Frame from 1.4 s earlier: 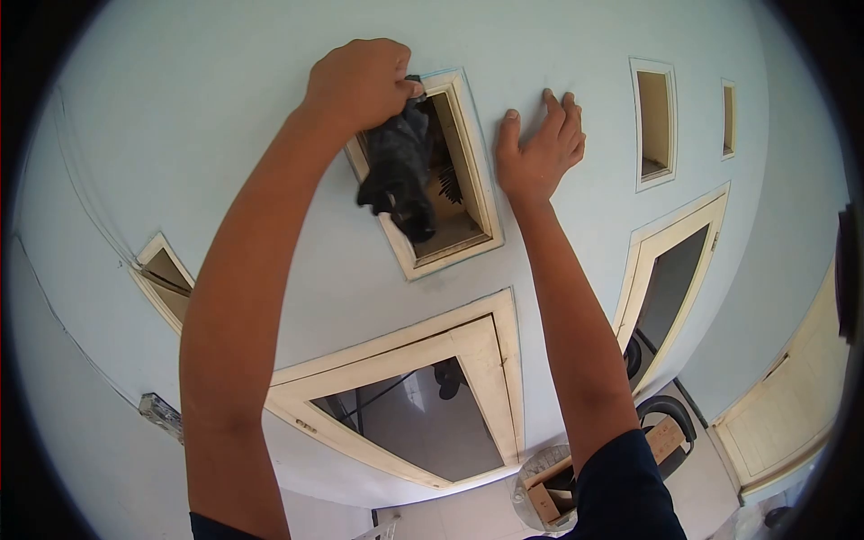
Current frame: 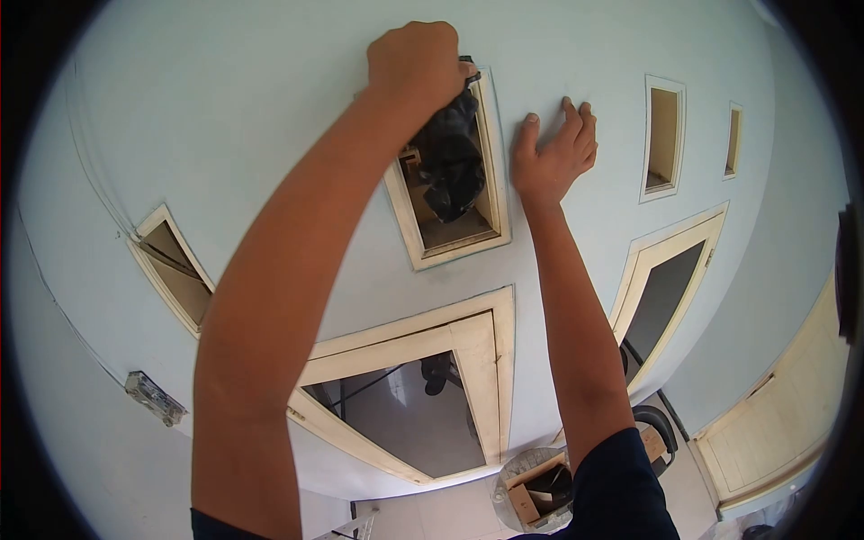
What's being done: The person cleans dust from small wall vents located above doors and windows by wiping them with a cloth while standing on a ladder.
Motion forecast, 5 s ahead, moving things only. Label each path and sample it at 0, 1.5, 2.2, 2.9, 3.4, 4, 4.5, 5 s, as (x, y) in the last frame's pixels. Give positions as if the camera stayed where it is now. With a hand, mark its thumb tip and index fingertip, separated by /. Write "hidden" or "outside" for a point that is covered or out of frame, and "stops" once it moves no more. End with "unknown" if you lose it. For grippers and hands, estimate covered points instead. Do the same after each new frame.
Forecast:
black cloth: (452, 151) (445, 146) (459, 149) (453, 156) (452, 147) (459, 139) (476, 145) (476, 146)
left hand: (464, 64)/(434, 61) (463, 72)/(427, 67) (477, 66)/(445, 69) (466, 83)/(435, 81) (464, 72)/(428, 70) (479, 61)/(441, 66) (474, 69)/(443, 67) (466, 78)/(438, 79)

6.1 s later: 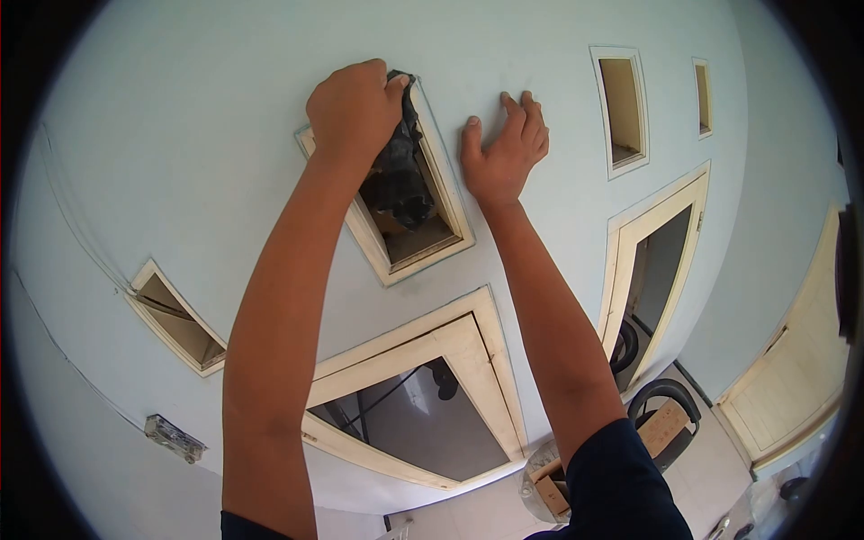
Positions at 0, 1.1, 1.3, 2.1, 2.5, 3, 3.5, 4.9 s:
black cloth: (398, 162) (408, 154) (381, 176) (383, 166) (393, 158) (393, 158) (415, 157) (365, 516)
left hand: (401, 77)/(370, 97) (391, 83)/(359, 94) (387, 102)/(356, 106) (375, 99)/(343, 104) (391, 86)/(362, 91) (403, 79)/(375, 83) (409, 78)/(381, 85) (331, 484)/(344, 488)

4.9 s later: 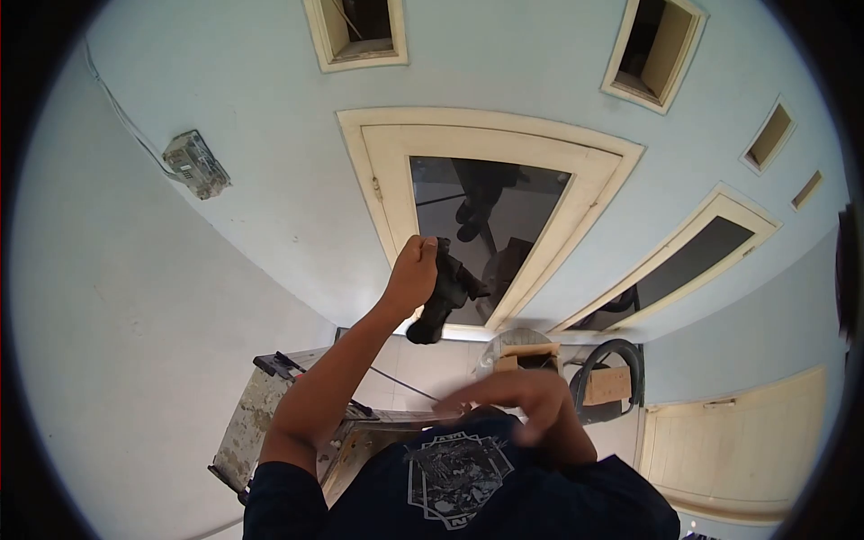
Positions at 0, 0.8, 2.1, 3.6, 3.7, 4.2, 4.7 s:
black cloth: (445, 290) (419, 291) (672, 146) (677, 84) (675, 83) (721, 106) (681, 74)
left hand: (429, 238)/(435, 250) (424, 219)/(431, 241) (464, 338)/(461, 314) (470, 359)/(465, 342) (471, 362)/(466, 346) (466, 356)/(464, 340) (462, 358)/(462, 339)
right hand: (498, 362)/(467, 330) (471, 419)/(480, 391) (692, 104)/(694, 103) (687, 66)/(696, 50) (686, 64)/(696, 49) (695, 56)/(700, 41) (695, 49)/(701, 34)

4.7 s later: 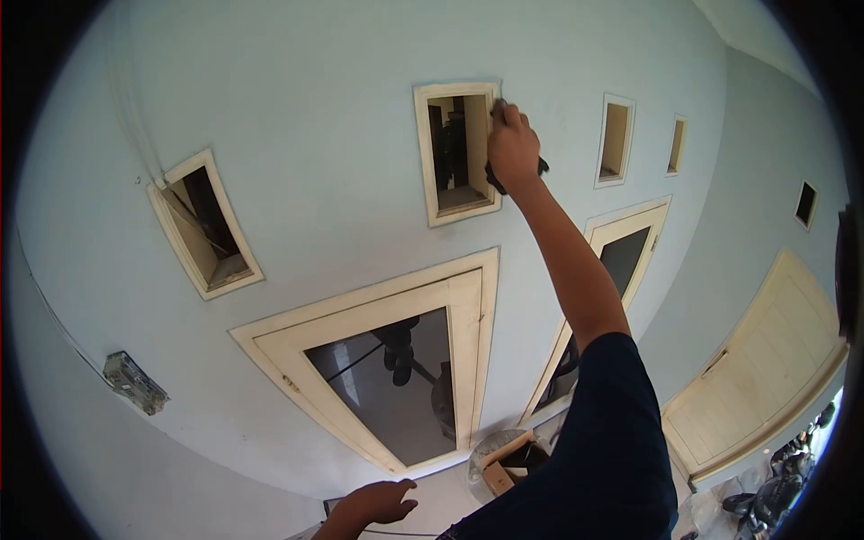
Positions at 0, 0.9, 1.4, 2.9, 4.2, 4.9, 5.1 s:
black cloth: (495, 162) (485, 153) (481, 162) (493, 187) (502, 179) (493, 154) (495, 175)
right hand: (499, 128)/(499, 107) (491, 110)/(493, 105) (489, 117)/(491, 109) (498, 149)/(495, 130) (502, 140)/(501, 122) (499, 117)/(498, 99) (500, 137)/(497, 122)

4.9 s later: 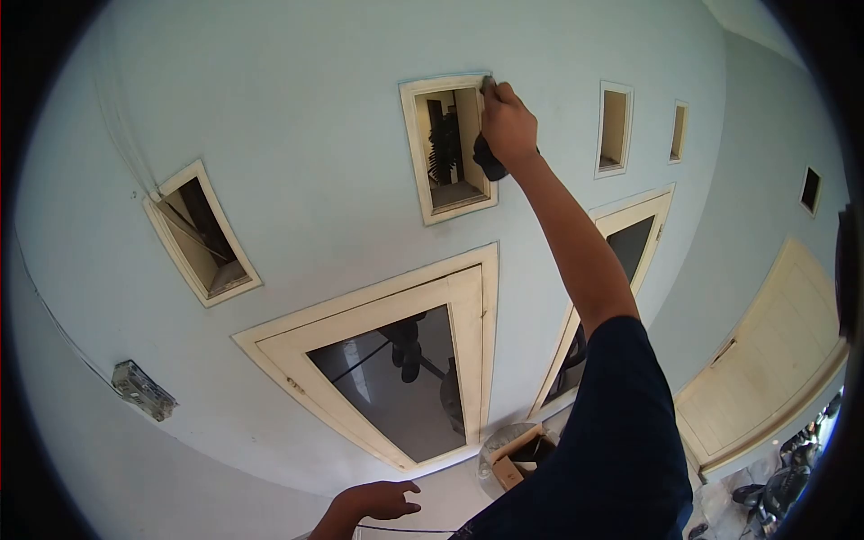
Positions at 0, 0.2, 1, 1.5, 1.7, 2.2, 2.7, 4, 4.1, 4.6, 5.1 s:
black cloth: (486, 148) (489, 170) (488, 177) (483, 145) (491, 175) (487, 154) (506, 146) (506, 144) (503, 135) (501, 130) (507, 142)
left hand: (417, 508)/(415, 492) (419, 508)/(411, 492) (419, 508)/(399, 518) (418, 511)/(398, 519) (419, 512)/(400, 516) (415, 516)/(410, 500) (412, 507)/(404, 489) (416, 514)/(405, 499) (417, 513)/(406, 496) (420, 518)/(413, 500) (423, 521)/(415, 502)
right hand: (490, 110)/(489, 92) (492, 131)/(489, 115) (489, 137)/(487, 120) (489, 106)/(486, 90) (492, 133)/(489, 114) (489, 113)/(485, 95) (494, 101)/(500, 86) (486, 93)/(497, 92) (485, 86)/(492, 92) (487, 78)/(493, 86) (488, 92)/(495, 95)

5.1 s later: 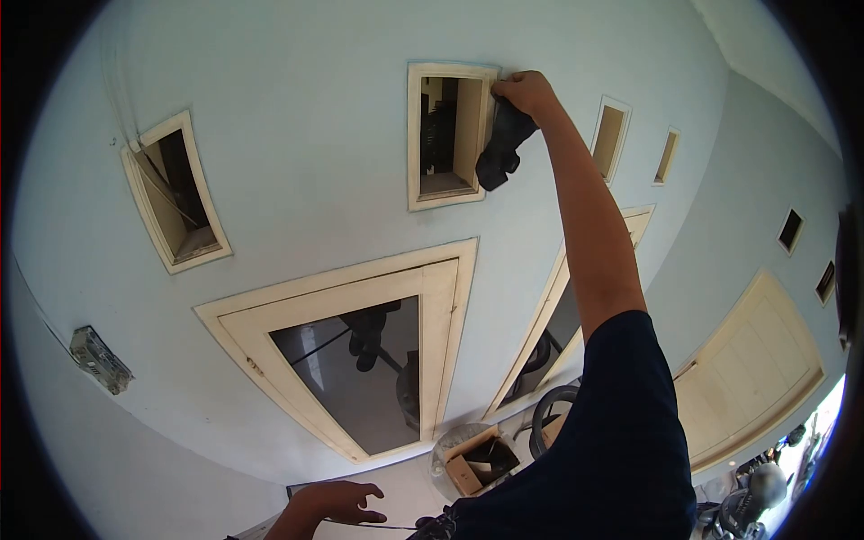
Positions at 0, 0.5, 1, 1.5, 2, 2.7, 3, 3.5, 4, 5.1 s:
black cloth: (504, 139) (505, 139) (501, 121) (496, 130) (497, 148) (500, 137) (504, 133) (502, 133) (503, 144) (499, 130)
left hand: (387, 519)/(377, 498) (390, 519)/(379, 498) (389, 520)/(378, 498) (397, 491)/(387, 462) (394, 473)/(380, 438) (401, 484)/(395, 459) (411, 496)/(404, 474) (416, 502)/(406, 478) (413, 503)/(402, 480) (411, 508)/(397, 485)

